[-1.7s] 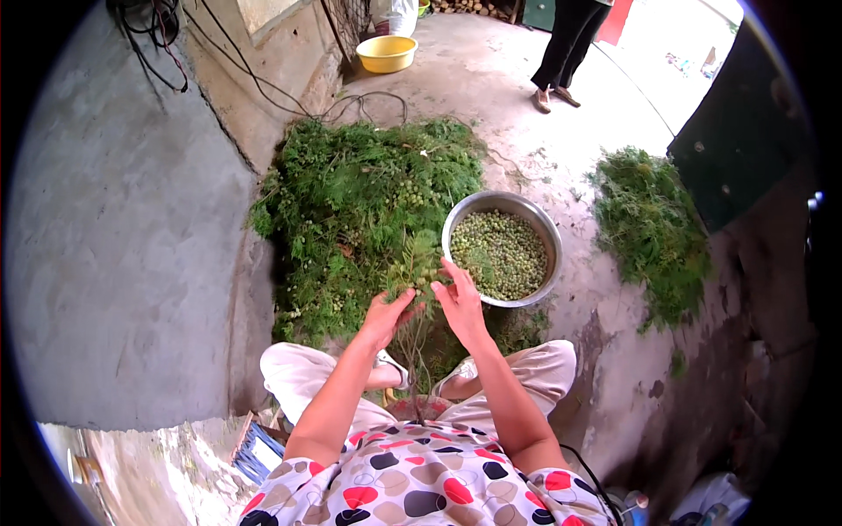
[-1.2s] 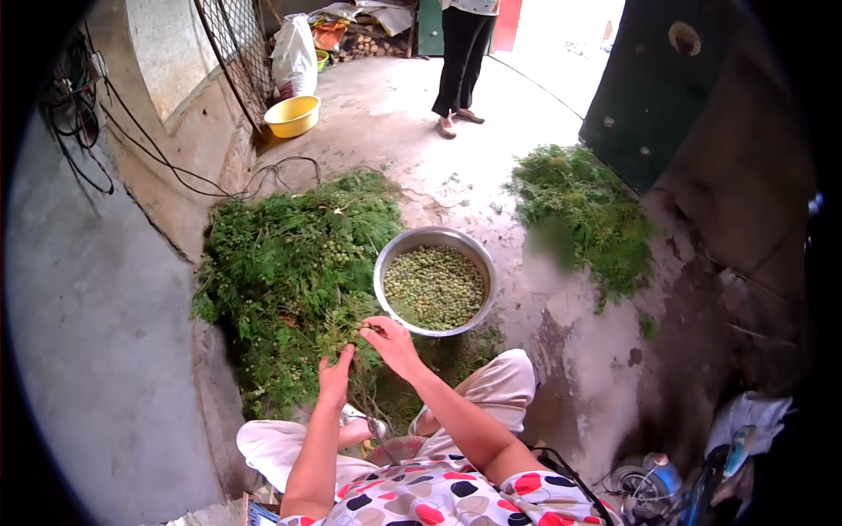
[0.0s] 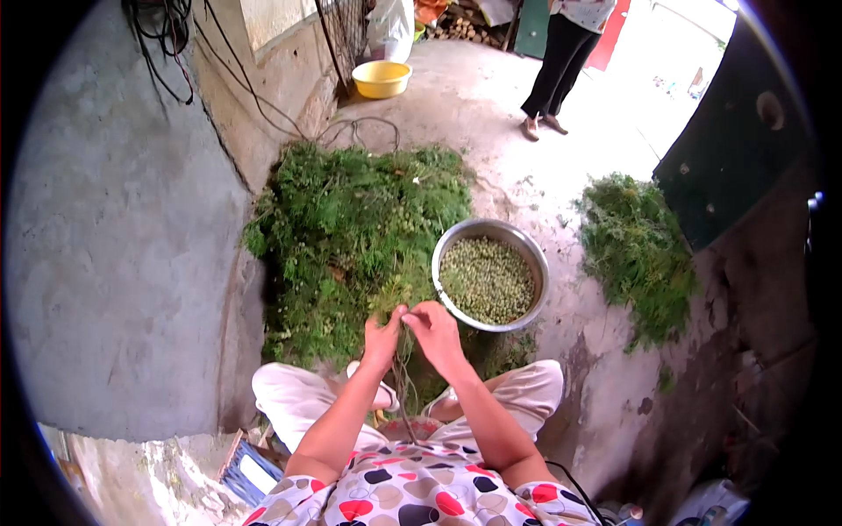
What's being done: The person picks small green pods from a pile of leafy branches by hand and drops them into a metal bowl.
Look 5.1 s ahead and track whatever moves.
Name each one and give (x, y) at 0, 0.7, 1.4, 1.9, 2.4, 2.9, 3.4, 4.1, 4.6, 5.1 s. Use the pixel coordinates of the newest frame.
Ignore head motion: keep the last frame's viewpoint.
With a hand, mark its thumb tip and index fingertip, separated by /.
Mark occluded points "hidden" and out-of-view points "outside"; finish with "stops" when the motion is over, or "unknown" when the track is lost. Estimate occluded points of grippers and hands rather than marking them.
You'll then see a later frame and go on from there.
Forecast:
left hand: (402, 305)/(401, 309) (394, 298)/(394, 300) (403, 307)/(394, 305) (405, 311)/(404, 309) (387, 294)/(392, 301) (404, 320)/(404, 293) (402, 316)/(400, 298) (395, 300)/(388, 294) (401, 314)/(394, 302) (385, 297)/(380, 293)
right hand: (408, 317)/(418, 313) (410, 342)/(407, 338) (413, 308)/(416, 295) (406, 312)/(409, 306) (498, 276)/(503, 250) (405, 322)/(404, 304) (403, 320)/(405, 312) (471, 278)/(471, 261) (397, 315)/(403, 305) (410, 336)/(414, 327)

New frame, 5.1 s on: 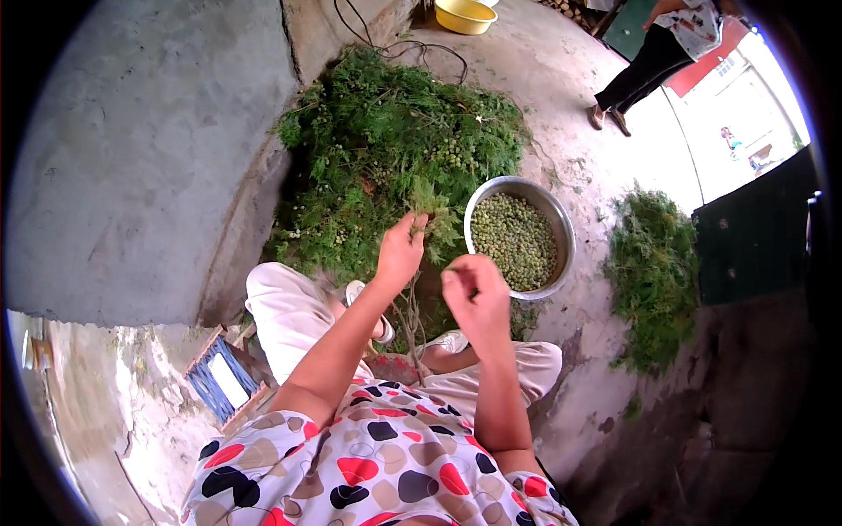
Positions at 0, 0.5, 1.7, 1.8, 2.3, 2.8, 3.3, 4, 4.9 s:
leafy green branch: (425, 239) (431, 260) (450, 261) (452, 261) (448, 257) (454, 258) (452, 242) (456, 258) (445, 253)
left hand: (425, 224)/(420, 217) (432, 232)/(441, 237) (460, 250)/(463, 247) (463, 252)/(466, 249) (452, 234)/(452, 231) (444, 261)/(473, 233) (452, 231)/(454, 218) (467, 240)/(470, 228) (463, 242)/(463, 230)
right hand: (450, 275)/(458, 266) (491, 248)/(505, 232) (465, 261)/(479, 249) (469, 263)/(482, 251) (494, 276)/(506, 270) (468, 256)/(478, 237) (506, 266)/(516, 256) (480, 247)/(487, 239) (491, 254)/(504, 235)

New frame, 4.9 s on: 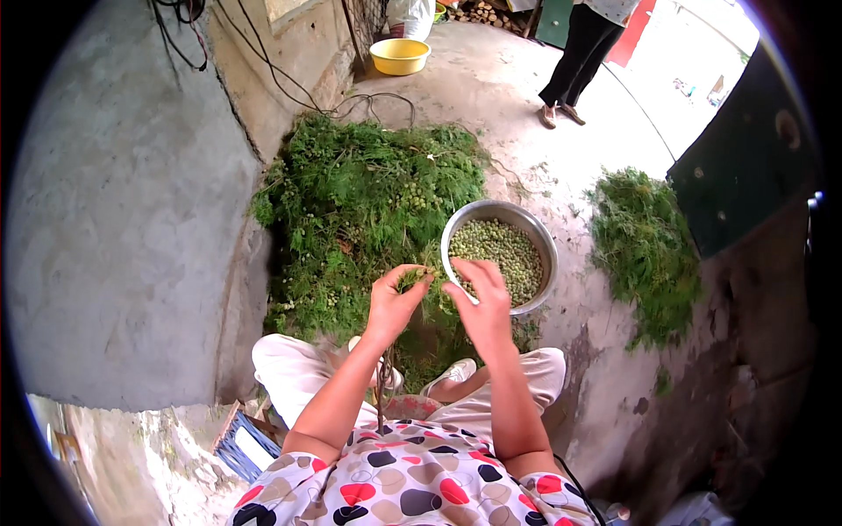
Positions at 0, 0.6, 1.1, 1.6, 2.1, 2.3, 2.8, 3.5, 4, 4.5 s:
leafy green branch: (414, 295) (420, 301) (417, 303) (428, 304) (423, 306) (421, 301) (402, 294) (396, 247) (393, 251) (399, 245)
left hand: (427, 280)/(426, 270) (425, 284)/(426, 276) (427, 297)/(429, 283) (436, 286)/(439, 280) (434, 299)/(438, 284) (429, 300)/(434, 284) (390, 262)/(399, 265) (326, 216)/(343, 213) (311, 265)/(293, 254) (407, 272)/(382, 237)
right hand: (453, 285)/(459, 265) (509, 263)/(516, 243) (432, 290)/(435, 279) (474, 277)/(470, 272) (444, 290)/(442, 270) (437, 294)/(438, 280) (526, 247)/(530, 230) (393, 298)/(387, 301) (391, 289)/(388, 270) (398, 298)/(396, 282)

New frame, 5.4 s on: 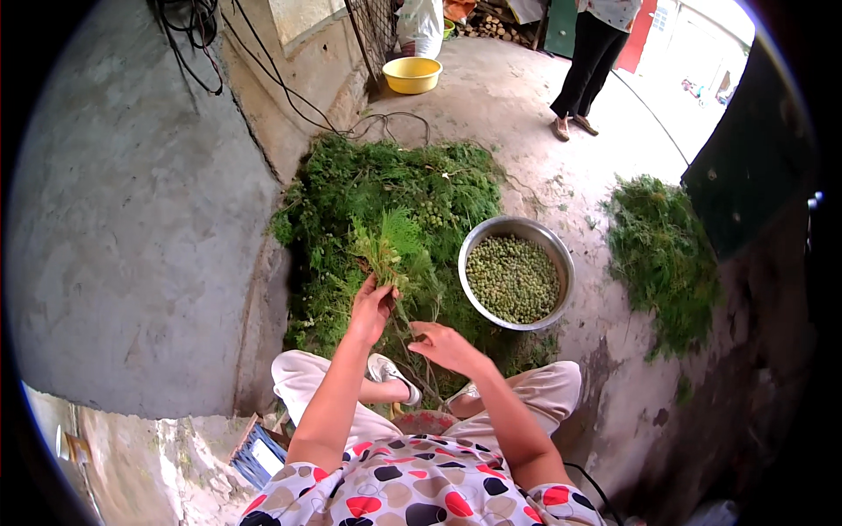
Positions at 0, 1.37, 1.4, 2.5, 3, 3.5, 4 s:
leafy green branch: (387, 270) (434, 257) (430, 257) (434, 290) (438, 276) (439, 299) (439, 301)
left hand: (387, 283)/(386, 266) (434, 259)/(437, 261) (432, 258)/(435, 260) (455, 269)/(453, 263) (456, 265)/(458, 264) (448, 276)/(446, 280) (450, 280)/(450, 286)
right hand: (414, 346)/(414, 324) (471, 272)/(474, 264) (472, 270)/(477, 264) (478, 258)/(465, 257) (472, 268)/(468, 257) (463, 280)/(456, 275) (519, 240)/(487, 239)

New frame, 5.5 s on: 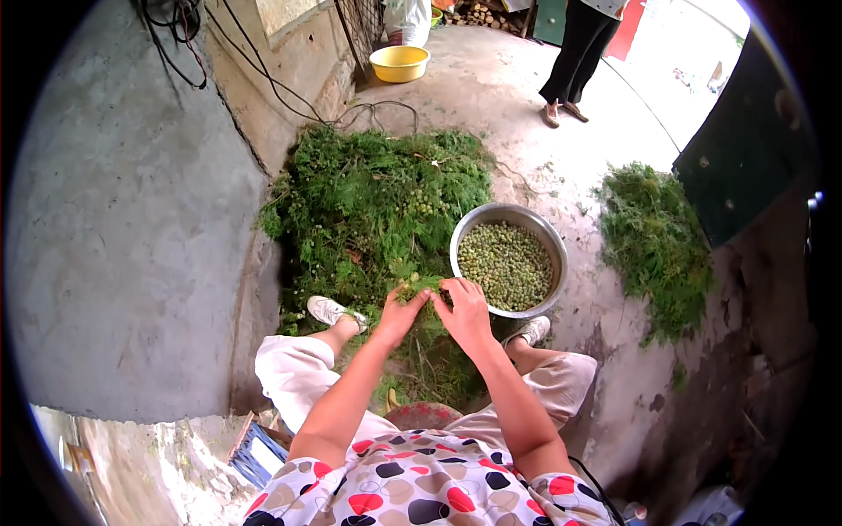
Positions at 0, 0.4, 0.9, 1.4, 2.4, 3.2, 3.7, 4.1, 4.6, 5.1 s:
leafy green branch: (421, 308) (430, 302) (425, 312) (430, 305) (418, 273) (419, 266) (421, 261) (422, 250) (437, 262) (439, 258)
left hand: (424, 290)/(415, 287) (422, 281)/(425, 285) (428, 297)/(436, 274) (435, 290)/(435, 279) (394, 253)/(403, 258) (419, 279)/(402, 259) (424, 263)/(421, 251) (427, 252)/(428, 245) (443, 265)/(442, 259) (439, 256)/(437, 258)
right hand: (439, 295)/(445, 285) (508, 260)/(516, 246) (440, 297)/(436, 281) (448, 289)/(450, 280) (440, 324)/(460, 296) (424, 324)/(429, 323) (407, 325)/(418, 324) (473, 284)/(476, 278) (456, 271)/(455, 262) (503, 264)/(502, 260)

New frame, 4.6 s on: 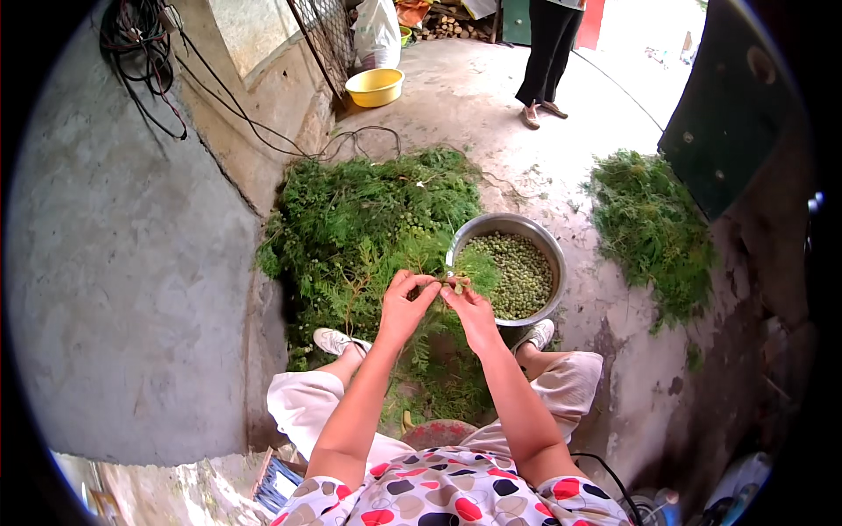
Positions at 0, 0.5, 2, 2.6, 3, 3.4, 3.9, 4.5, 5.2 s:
leafy green branch: (428, 284) (429, 281) (436, 296) (411, 285) (415, 276) (419, 269) (404, 266) (405, 278) (430, 270)
left hand: (434, 287)/(432, 280) (429, 279)/(428, 281) (455, 291)/(450, 292) (391, 274)/(392, 275) (397, 268)/(398, 268) (408, 260)/(408, 260) (404, 269)/(408, 269) (416, 279)/(418, 279) (427, 267)/(428, 267)
right hand: (448, 290)/(446, 282) (496, 276)/(495, 272) (513, 261)/(504, 252) (581, 279)/(580, 279) (516, 344)/(520, 348) (534, 293)/(531, 282) (419, 271)/(420, 262) (429, 286)/(435, 277) (459, 286)/(462, 267)

